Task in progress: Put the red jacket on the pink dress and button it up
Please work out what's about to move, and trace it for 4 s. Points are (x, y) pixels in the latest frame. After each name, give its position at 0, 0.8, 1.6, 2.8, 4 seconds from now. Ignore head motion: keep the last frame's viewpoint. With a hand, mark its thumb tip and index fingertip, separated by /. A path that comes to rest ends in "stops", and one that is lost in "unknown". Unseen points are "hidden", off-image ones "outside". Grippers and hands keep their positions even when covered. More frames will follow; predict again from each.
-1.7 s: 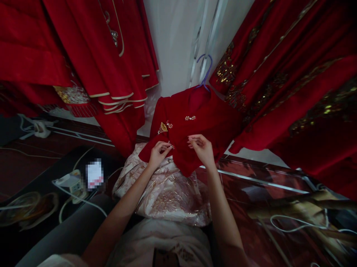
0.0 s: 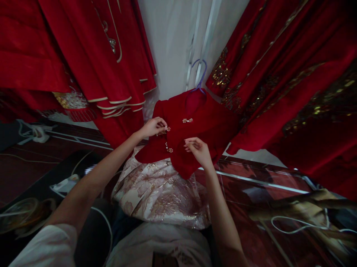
red jacket with flower buttons: (185, 131) (185, 131) (186, 132) (186, 134) (190, 118)
pink brocade dress: (165, 189) (165, 189) (165, 189) (165, 189) (172, 174)
purple clothes hanger: (198, 88) (198, 88) (198, 88) (198, 88) (197, 95)
left hand: (168, 129)/(166, 127) (168, 130)/(166, 127) (189, 123)/(189, 122) (189, 119)/(189, 117) (161, 104)/(160, 107)
right hand: (187, 142)/(186, 141) (187, 143)/(186, 142) (189, 142)/(188, 142) (191, 108)/(194, 104) unknown

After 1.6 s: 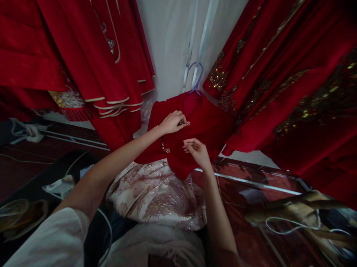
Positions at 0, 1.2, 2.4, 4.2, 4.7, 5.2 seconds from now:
red jacket with flower buttons: (183, 133) (182, 135) (187, 119) hidden hidden hidden
pink brocade dress: (161, 191) (161, 191) (168, 175) (169, 176) (169, 176) (166, 174)
purple clothes hanger: (195, 90) (195, 90) (193, 97) hidden (195, 97) (197, 97)
left hand: (185, 125)/(185, 123) (186, 121)/(186, 118) (158, 105)/(157, 108) (183, 137)/(183, 139) (183, 130)/(186, 132) (147, 122)/(149, 122)
right hand: (185, 143)/(184, 143) (187, 110)/(191, 106) unknown

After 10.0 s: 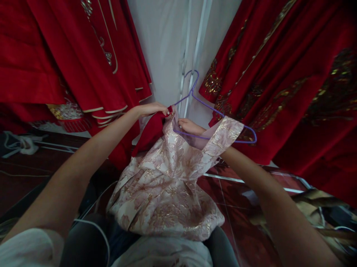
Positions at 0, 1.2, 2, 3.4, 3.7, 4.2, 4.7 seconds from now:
red jacket with flower buttons: (151, 133) (193, 126) (192, 122) (196, 125) (192, 121) (191, 122) (194, 123)
left hand: (166, 114)/(167, 117) (172, 118)/(171, 122) (167, 114)/(165, 118) (172, 119)/(171, 119) (171, 119)/(169, 119) (171, 119)/(169, 119) (173, 120)/(173, 121)
right hand: (175, 124)/(172, 126) (235, 128)/(236, 131) (212, 115)/(214, 114) (253, 120)/(252, 115) (248, 120)/(247, 117) (223, 122)/(225, 119) unknown

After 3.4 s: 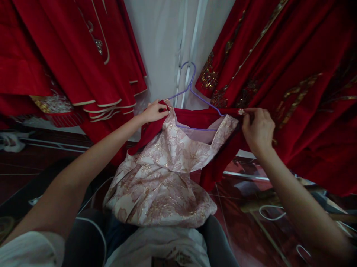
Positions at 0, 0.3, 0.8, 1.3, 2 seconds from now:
right hand: (248, 113)/(247, 109) (244, 113)/(242, 111) (219, 117)/(221, 113) unknown

